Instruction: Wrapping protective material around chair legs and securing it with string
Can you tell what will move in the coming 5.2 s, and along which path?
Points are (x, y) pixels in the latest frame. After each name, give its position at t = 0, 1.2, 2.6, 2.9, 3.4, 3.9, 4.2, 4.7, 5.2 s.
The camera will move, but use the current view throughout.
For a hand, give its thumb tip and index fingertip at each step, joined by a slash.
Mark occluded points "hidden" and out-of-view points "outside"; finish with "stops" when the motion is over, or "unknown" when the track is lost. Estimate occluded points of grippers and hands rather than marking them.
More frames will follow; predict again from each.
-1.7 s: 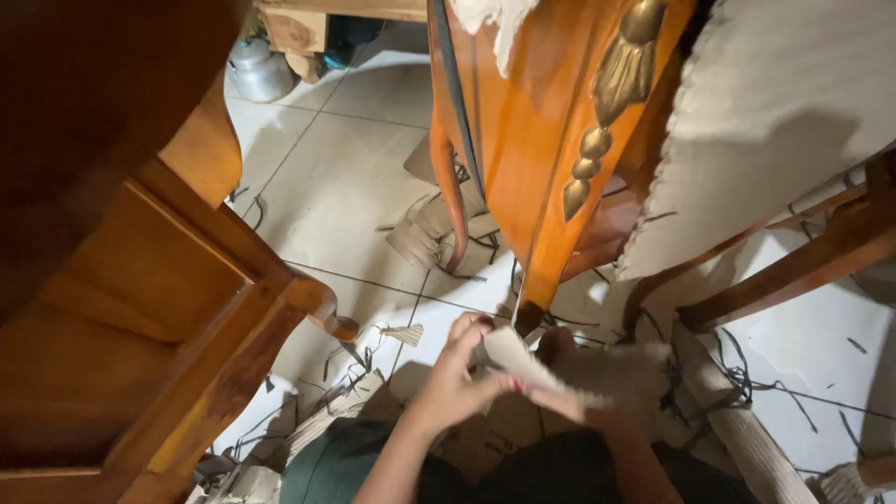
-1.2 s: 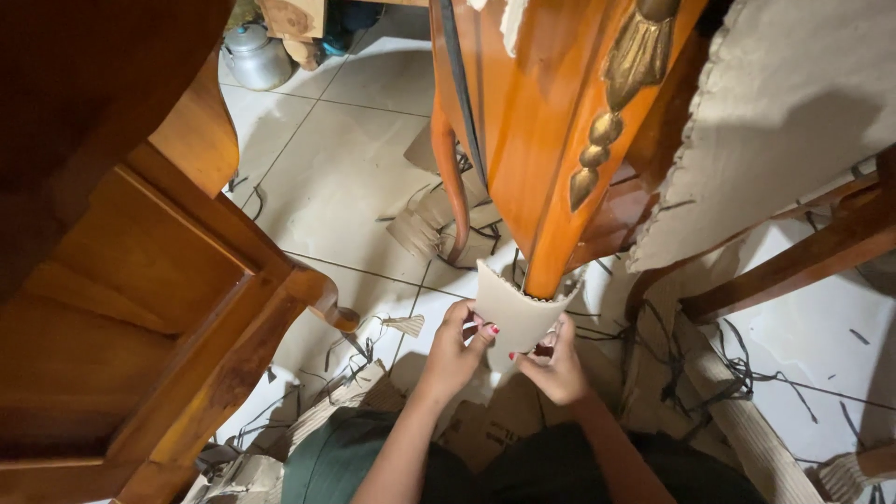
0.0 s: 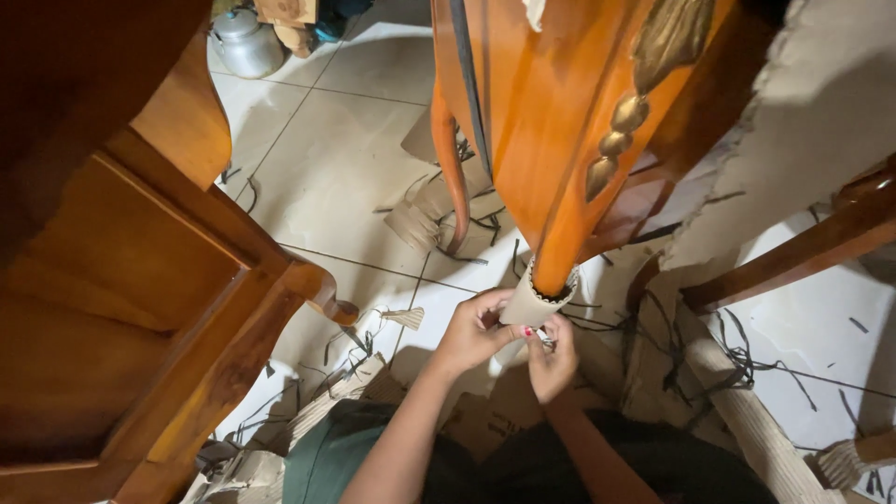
corrugated cardboard piece: (526, 314) (524, 316) (519, 310) (517, 306) (509, 318) (499, 307) (495, 309) (502, 308) (516, 310)
left hand: (533, 332)/(529, 292) (524, 325)/(513, 296) (527, 327)/(504, 296) (524, 326)/(518, 289) (518, 326)/(513, 297) (501, 322)/(496, 312) (498, 322)/(494, 313) (504, 321)/(484, 337) (509, 322)/(511, 293)
right hand: (530, 328)/(550, 317) (545, 319)/(546, 284) (522, 301)/(520, 295) (525, 297)/(520, 296) (573, 381)/(574, 377) (626, 337)/(648, 302) (625, 332)/(629, 332) (577, 333)/(575, 301) (580, 310)/(575, 303)

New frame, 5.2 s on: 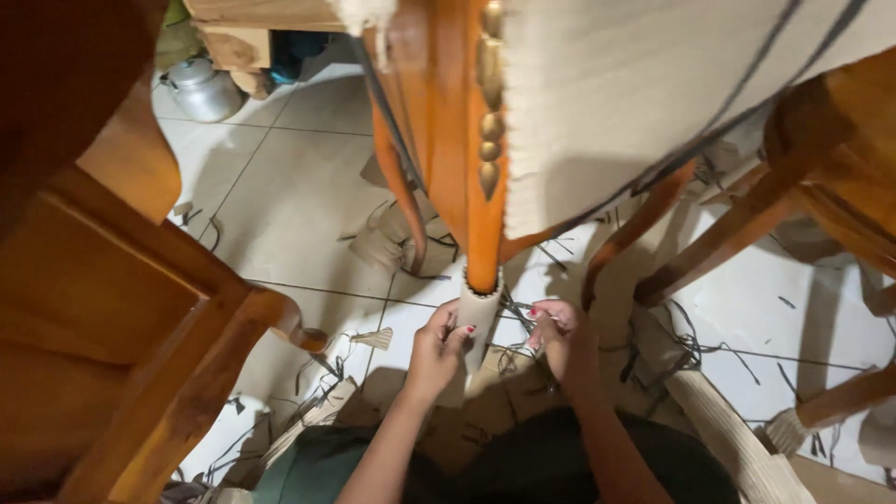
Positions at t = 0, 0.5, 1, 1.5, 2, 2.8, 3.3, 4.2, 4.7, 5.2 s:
corrugated cardboard piece: (477, 316) (478, 316) (484, 317) (487, 320) (490, 317) (485, 316) (487, 317) (484, 295) (486, 300) (485, 313)
black raffia string: (524, 314) (518, 308) (474, 305) (462, 321) (469, 326) (460, 308) (462, 308) (512, 287) (510, 304) (485, 323)
left hand: (472, 329)/(472, 301) (469, 333)/(447, 268) (480, 335)/(473, 306) (474, 328)/(442, 333) (462, 360)/(460, 371) (485, 327)/(471, 347) (475, 334)/(443, 340) (569, 254)/(563, 247) (572, 309)/(565, 264) (469, 278)/(479, 279)
right hand: (539, 312)/(534, 305) (527, 289)/(526, 286) (518, 302)/(515, 295) (499, 341)/(506, 335) (496, 344)/(499, 336) (487, 331)/(481, 304) (494, 332)/(487, 311) (495, 291)/(493, 288) (500, 280)/(496, 297) (496, 281)/(495, 301)

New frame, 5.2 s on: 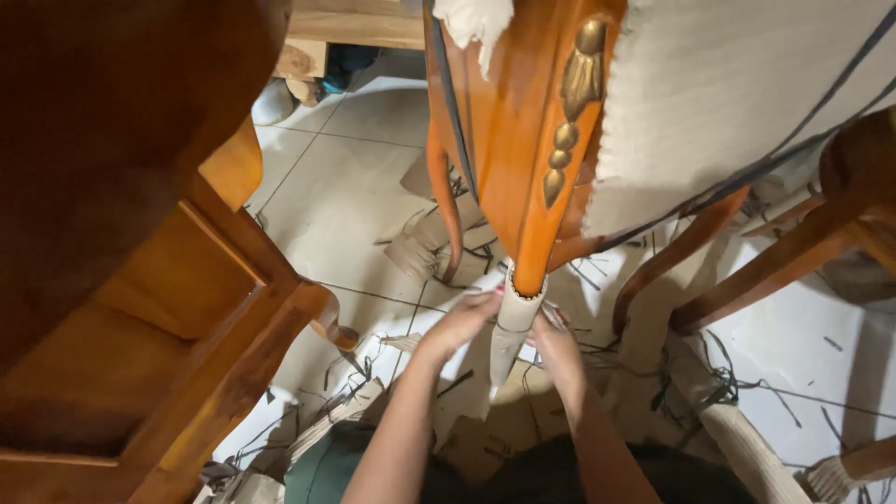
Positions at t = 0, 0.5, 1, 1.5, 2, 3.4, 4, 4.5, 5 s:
corrugated cardboard piece: (512, 322) (516, 321) (521, 315) (521, 311) (521, 311) (515, 314) (492, 315) stops
black raffia string: (512, 332) (499, 309) (511, 331) (523, 332) (531, 334) (544, 332) (535, 327) (524, 323) (521, 315)
left hand: (501, 285)/(510, 287) (483, 290)/(498, 290) (483, 335)/(500, 352) (491, 349)/(502, 371) (528, 362)/(534, 366) (517, 330)/(511, 281) (520, 324)/(524, 318) (489, 315)/(487, 324) (450, 292)/(457, 295)
right hand: (525, 292)/(522, 312) (530, 296)/(515, 310) (537, 308)/(522, 306) (539, 328)/(539, 309) (539, 351)/(545, 322) (545, 330)/(540, 332) (548, 334)/(541, 334) (588, 334)/(567, 315) (585, 308)/(582, 311)

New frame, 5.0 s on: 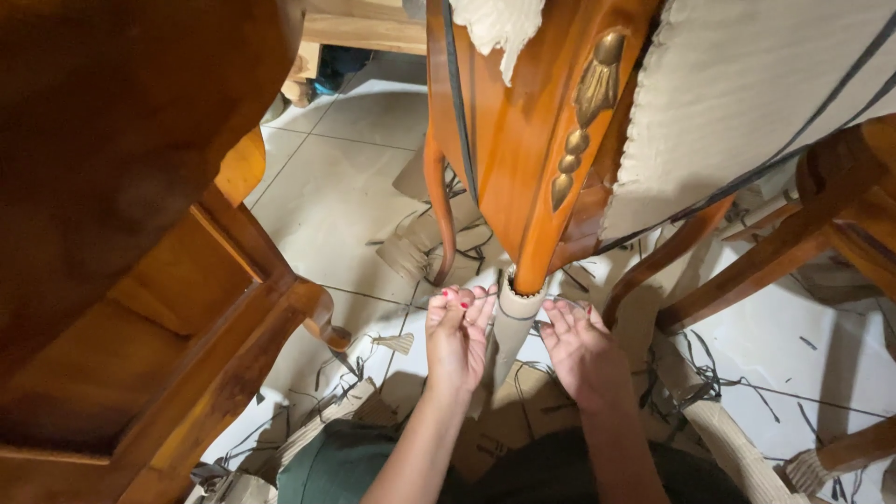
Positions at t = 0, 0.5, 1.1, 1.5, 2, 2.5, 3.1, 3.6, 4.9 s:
black raffia string: (518, 315) (511, 310) (549, 320) (541, 325) (539, 325) (525, 325) (530, 323) (530, 323) (517, 322)
left hand: (447, 293)/(454, 296) (454, 299)/(451, 302) (525, 326)/(543, 318) (531, 331)/(542, 329) (521, 335)/(536, 332) (525, 352)/(540, 356) (517, 346)/(528, 347) (527, 361)/(531, 369) (496, 312)/(499, 314)
right hand: (580, 309)/(577, 312) (585, 311)/(588, 312) (556, 349)/(544, 349) (555, 338)/(542, 334) (547, 342)/(547, 332) (531, 352)/(533, 323) (530, 339)/(521, 329) (530, 329)/(519, 332) (550, 319)/(532, 327)

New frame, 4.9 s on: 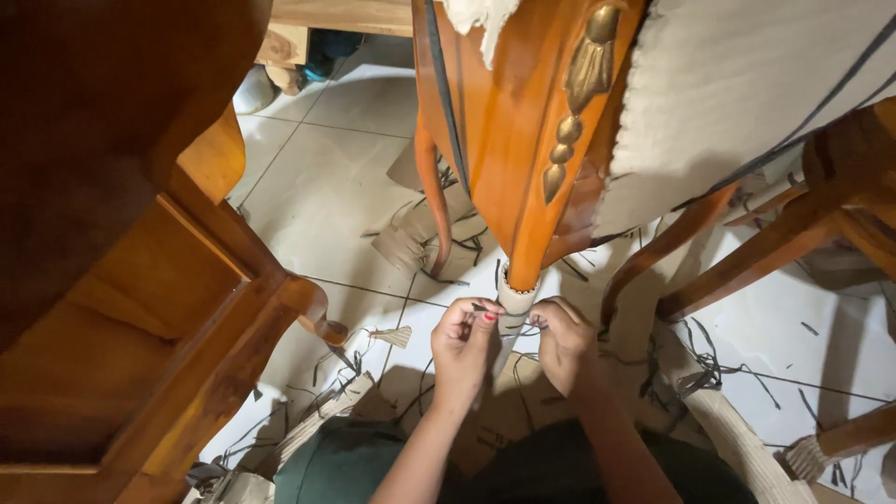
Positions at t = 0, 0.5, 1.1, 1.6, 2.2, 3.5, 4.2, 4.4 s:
black raffia string: (515, 316) (524, 320) (530, 325) (525, 317) (529, 321) (501, 298) (506, 309) (507, 315)
left hand: (493, 307)/(497, 309) (514, 319)/(520, 329) (516, 316)/(523, 325) (516, 323)/(513, 336) (513, 317)/(517, 324) (515, 325)/(488, 324) (510, 322)/(474, 303) (497, 328)/(467, 336)
right hand: (549, 312)/(531, 321) (549, 320)/(536, 330) (547, 374)/(522, 380) (534, 330)/(535, 313) (546, 327)/(541, 323) (537, 323)/(525, 320) (527, 326)/(519, 327) (525, 332)/(517, 326)

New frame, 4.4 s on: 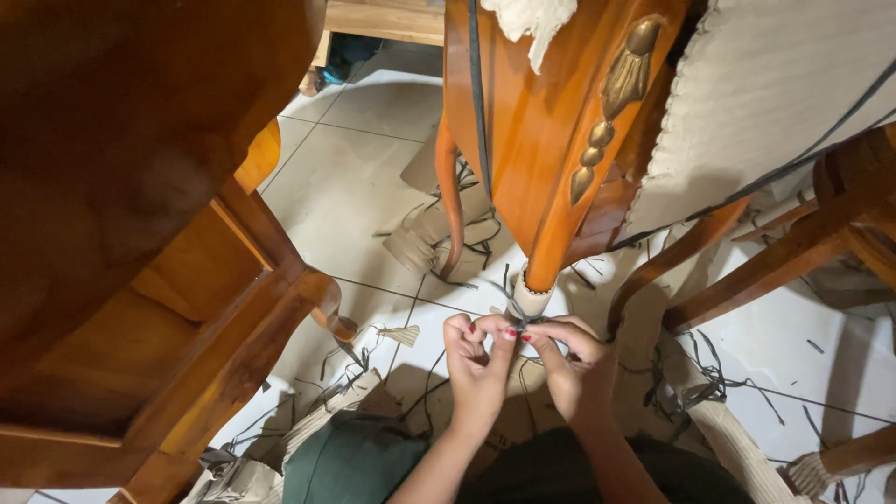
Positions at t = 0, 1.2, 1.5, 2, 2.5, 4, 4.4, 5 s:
thin black string: hidden hidden (526, 360) (522, 400) (512, 389) (522, 381) (532, 369) (552, 337)
left hand: (509, 331)/(479, 337) (516, 442)/(506, 444) (523, 429)/(529, 401) (530, 408)/(530, 391) (490, 391)/(502, 391) (487, 377)/(498, 391) (467, 357)/(475, 380) (481, 332)/(473, 287)
right hand: (535, 336)/(527, 330) (557, 399)/(573, 396) (538, 379)/(536, 378) (523, 392)/(515, 389) (544, 369)/(534, 371) (550, 382)/(547, 387) (591, 391)/(584, 385) (559, 321)/(548, 317)

